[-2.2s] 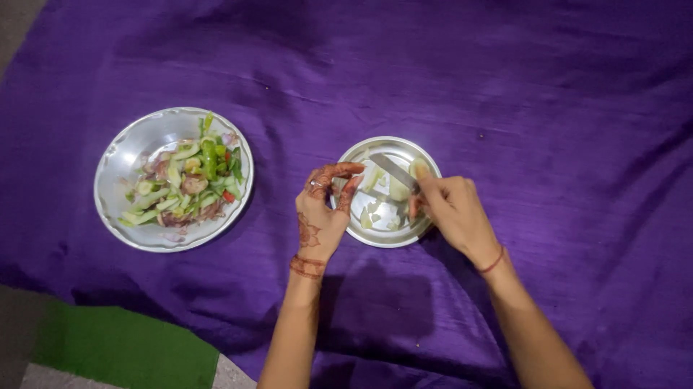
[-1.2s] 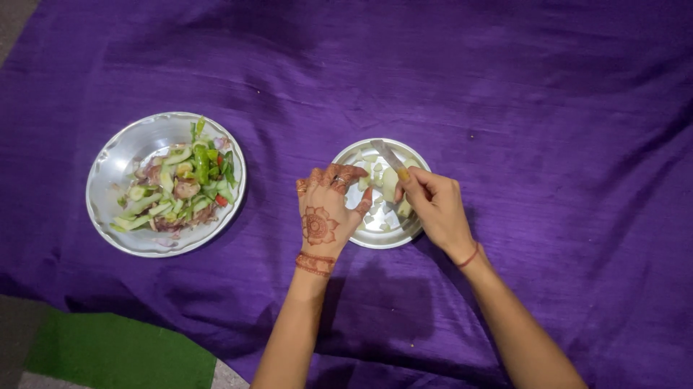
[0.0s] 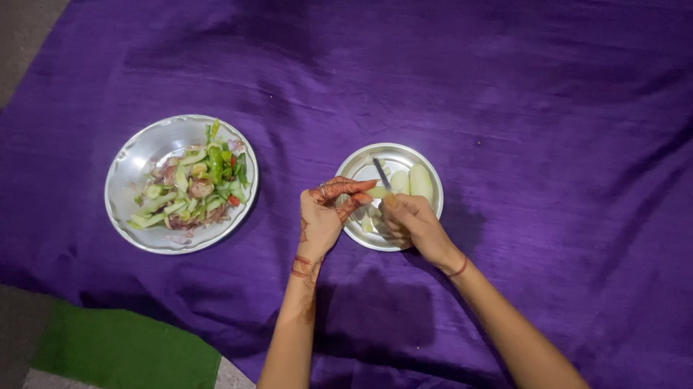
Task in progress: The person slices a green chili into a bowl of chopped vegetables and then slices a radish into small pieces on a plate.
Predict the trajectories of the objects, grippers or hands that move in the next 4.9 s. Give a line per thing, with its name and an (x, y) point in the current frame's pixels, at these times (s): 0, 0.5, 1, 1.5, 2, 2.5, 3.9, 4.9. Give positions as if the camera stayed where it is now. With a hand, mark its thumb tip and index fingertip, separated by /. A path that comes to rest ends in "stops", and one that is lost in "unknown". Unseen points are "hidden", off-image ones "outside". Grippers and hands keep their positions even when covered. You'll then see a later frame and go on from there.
small kitchen knife with pink handle: (388, 187) (392, 184) (388, 187) (383, 190) (382, 186) (378, 187) (400, 176) (409, 173)
left hand: (368, 199)/(371, 183) (370, 202)/(373, 185) (369, 201)/(372, 184) (369, 197)/(371, 183) (369, 200)/(372, 187) (365, 192)/(365, 183) (375, 208)/(374, 191) (377, 207)/(372, 198)
right hand: (393, 198)/(398, 226) (385, 207)/(398, 218) (386, 204)/(387, 223) (384, 202)/(388, 227) (382, 203)/(363, 209) (385, 191)/(396, 223) (420, 162)/(410, 206) (420, 172)/(402, 202)

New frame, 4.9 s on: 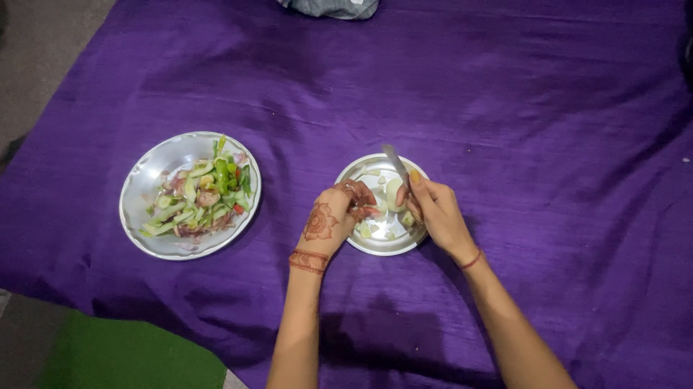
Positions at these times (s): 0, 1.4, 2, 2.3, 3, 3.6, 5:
small kitchen knife with pink handle: (405, 177) (396, 180) (380, 198) (375, 210) (404, 152) (395, 166) (387, 171)
short pale green radish wedge: hidden (361, 228) (352, 205) (354, 197) (384, 171) stops
left hand: (375, 210)/(370, 202) (366, 239)/(361, 220) (354, 208)/(350, 192) (346, 204)/(352, 187) (376, 179)/(380, 157) (380, 184)/(387, 170) (377, 179)/(379, 170)
right hand: (415, 175)/(399, 205) (391, 196)/(393, 189) (374, 229)/(385, 207) (374, 250)/(386, 218) (407, 162)/(401, 178) (386, 187)/(396, 182) (389, 177)/(390, 177)

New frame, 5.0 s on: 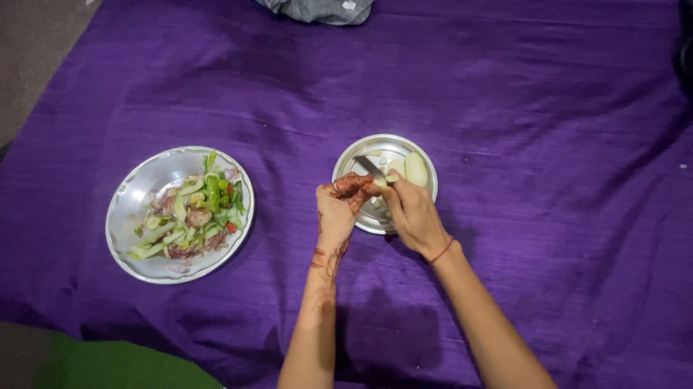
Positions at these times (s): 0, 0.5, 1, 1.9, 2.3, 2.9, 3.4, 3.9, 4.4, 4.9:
small kitchen knife with pink handle: (382, 178) (377, 179) (381, 178) (374, 179) (384, 178) (375, 178) (378, 174) (374, 176) (389, 182) (423, 168)
left hand: (372, 186)/(375, 177) (373, 185)/(374, 177) (365, 180)/(365, 170) (367, 184)/(365, 181) (370, 186)/(369, 180) (368, 186)/(363, 181) (370, 183)/(368, 181) (369, 180)/(363, 177) (357, 175)/(359, 161) (377, 172)/(387, 154)
right hand: (384, 184)/(385, 184) (382, 187)/(381, 206) (393, 179)/(390, 212) (383, 187)/(370, 209) (378, 192)/(383, 195) (378, 187)/(388, 212) (375, 191)/(367, 196) (379, 185)/(393, 215) (400, 174)/(394, 211) (414, 173)/(432, 189)

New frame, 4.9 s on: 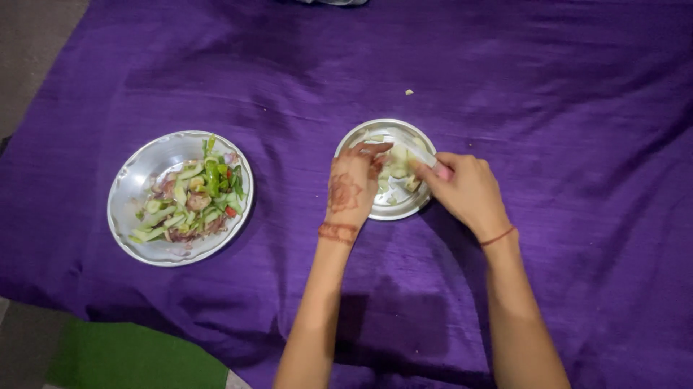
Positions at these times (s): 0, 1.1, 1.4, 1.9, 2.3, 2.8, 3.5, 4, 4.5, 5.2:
small kitchen knife with pink handle: (424, 158) (404, 148) (399, 160) (405, 163) (398, 172) (385, 179) (395, 169) (402, 161) (398, 172) (395, 172)
thick pale green radish piece: (396, 161) (383, 154) (383, 168) (385, 182) (386, 179) (391, 170) (381, 159) (384, 172) (386, 178) (385, 181)
left hand: (378, 163)/(388, 145) (376, 172)/(385, 149) (364, 173)/(373, 152) (376, 192)/(384, 170) (379, 193)/(382, 171) (380, 191)/(382, 157) (371, 169)/(370, 149) (373, 175)/(380, 162) (371, 177)/(373, 165) (370, 176)/(375, 167)
right hand: (415, 163)/(433, 180) (383, 173)/(401, 172) (376, 185)/(408, 181) (379, 202)/(402, 175) (378, 193)/(385, 170) (386, 182)/(377, 189) (406, 161)/(410, 205) (383, 185)/(397, 176) (385, 186)/(395, 197) (379, 189)/(388, 196)

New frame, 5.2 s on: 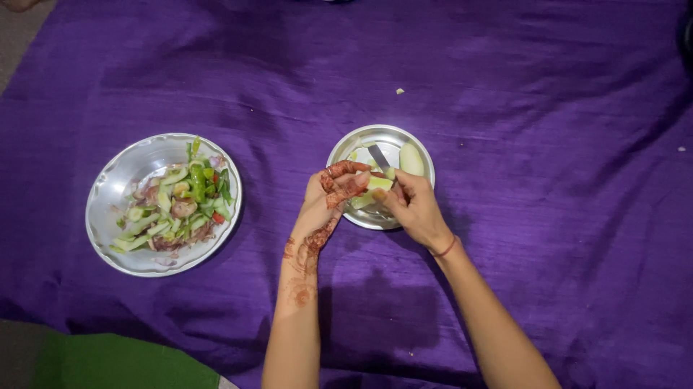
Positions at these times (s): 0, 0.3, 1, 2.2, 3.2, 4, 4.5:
small kitchen knife with pink handle: (389, 173) (385, 182) (388, 170) (385, 172) (384, 160) (379, 170) (379, 170)
thick pale green radish piece: (378, 184) (377, 183) (376, 182) (373, 179) (369, 167) (373, 180) (367, 178)
right hand: (373, 191)/(382, 197) (376, 188)/(378, 206) (376, 192)/(375, 190) (377, 183)/(381, 177) (387, 171)/(381, 189) (375, 184)/(355, 177) (374, 186)/(368, 193)

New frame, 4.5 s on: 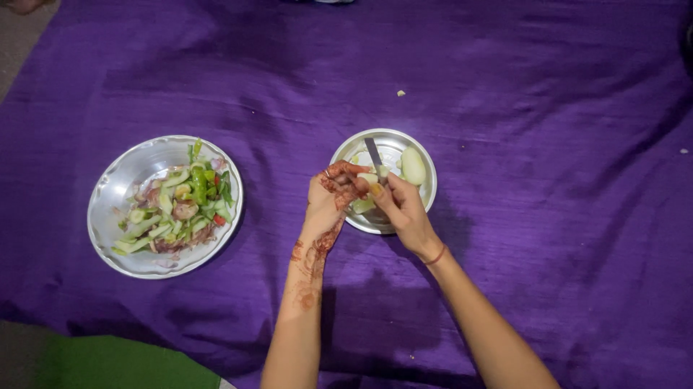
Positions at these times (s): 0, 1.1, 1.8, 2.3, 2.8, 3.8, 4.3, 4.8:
small kitchen knife with pink handle: (380, 171) (376, 170) (378, 170) (375, 182) (375, 178) (375, 172) (388, 177) (401, 151)
left hand: (366, 183)/(367, 171) (365, 184)/(363, 172) (364, 180)/(367, 170) (365, 180)/(366, 174) (369, 181)/(372, 182) (370, 180)/(370, 179) (359, 171)/(357, 159) (378, 181)/(369, 169)
right hand: (375, 187)/(369, 194) (377, 182)/(379, 188) (373, 185)/(366, 187) (372, 187)/(360, 193) (373, 190)/(364, 194) (384, 178)/(371, 184) (411, 163)/(404, 215) (398, 159)/(407, 174)

